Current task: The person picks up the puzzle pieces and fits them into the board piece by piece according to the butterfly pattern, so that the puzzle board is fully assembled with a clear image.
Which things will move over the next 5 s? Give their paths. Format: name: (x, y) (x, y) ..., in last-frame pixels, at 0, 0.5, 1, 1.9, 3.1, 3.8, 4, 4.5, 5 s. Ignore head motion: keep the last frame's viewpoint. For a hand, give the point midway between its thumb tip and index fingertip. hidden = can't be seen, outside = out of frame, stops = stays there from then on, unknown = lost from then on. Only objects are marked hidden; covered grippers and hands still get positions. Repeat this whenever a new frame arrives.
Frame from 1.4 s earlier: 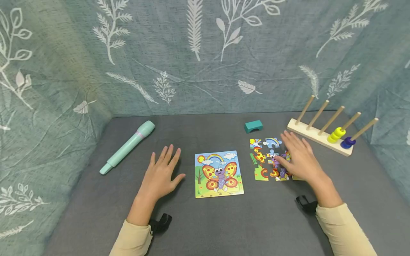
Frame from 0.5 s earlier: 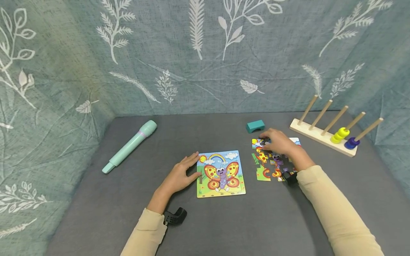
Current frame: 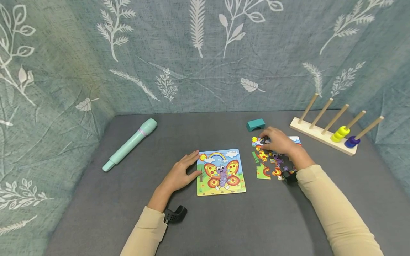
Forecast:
sun corner puzzle piece: (258, 142) (256, 139) (242, 146) (209, 155) (205, 158) stops
right hand: (250, 142) (249, 139) (235, 145) (204, 153) (199, 159) stops

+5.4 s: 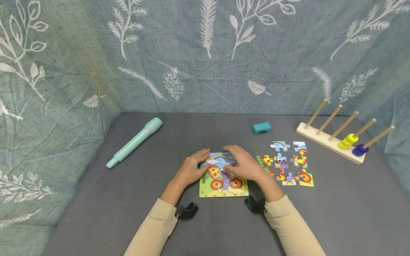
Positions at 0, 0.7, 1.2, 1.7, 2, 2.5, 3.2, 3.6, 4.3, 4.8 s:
rainbow puzzle piece: (280, 146) (280, 146) (280, 146) (280, 145) (280, 145) (278, 142) (260, 145) (244, 148) (222, 157) (220, 159)
right hand: (215, 156) (259, 143) (272, 140) (271, 144) (272, 145) (270, 142) (253, 146) (237, 149) (217, 157) (216, 159)

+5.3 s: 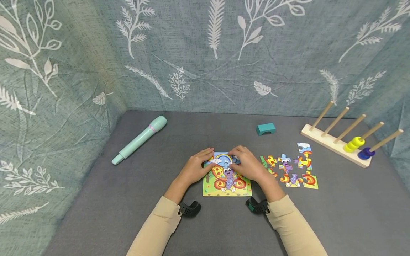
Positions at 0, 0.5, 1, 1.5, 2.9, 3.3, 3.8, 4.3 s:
right hand: (220, 159) (219, 159) (218, 159) (219, 159) (261, 153) (286, 151) (295, 150) (295, 150)

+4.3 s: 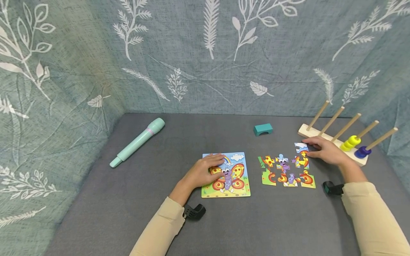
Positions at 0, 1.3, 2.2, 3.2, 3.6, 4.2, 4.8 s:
cloud corner puzzle piece: (301, 148) (301, 140) (254, 149) (240, 152) stops
right hand: (292, 146) (292, 141) (247, 149) (232, 153) stops

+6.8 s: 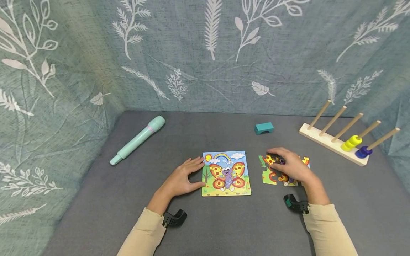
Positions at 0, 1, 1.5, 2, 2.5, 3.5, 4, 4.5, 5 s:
tree and wing puzzle piece: (267, 161) (264, 158) (253, 159) (234, 168) (218, 171) (212, 171) stops
right hand: (259, 157) (256, 157) (244, 159) (228, 167) (212, 170) (206, 170) stops

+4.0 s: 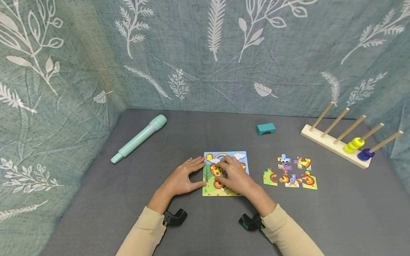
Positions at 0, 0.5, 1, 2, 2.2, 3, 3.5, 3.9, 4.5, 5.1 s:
butterfly face puzzle piece: (284, 162) (284, 162) (284, 162) (284, 162) (284, 162) (285, 162) (285, 160) (281, 159) (270, 162) (259, 167)
left hand: (199, 171) (204, 166) (211, 164) unknown
right hand: (207, 170) (207, 171) (207, 171) (255, 158) (268, 158) (276, 162) (277, 159) (273, 159) (262, 161) (253, 166)

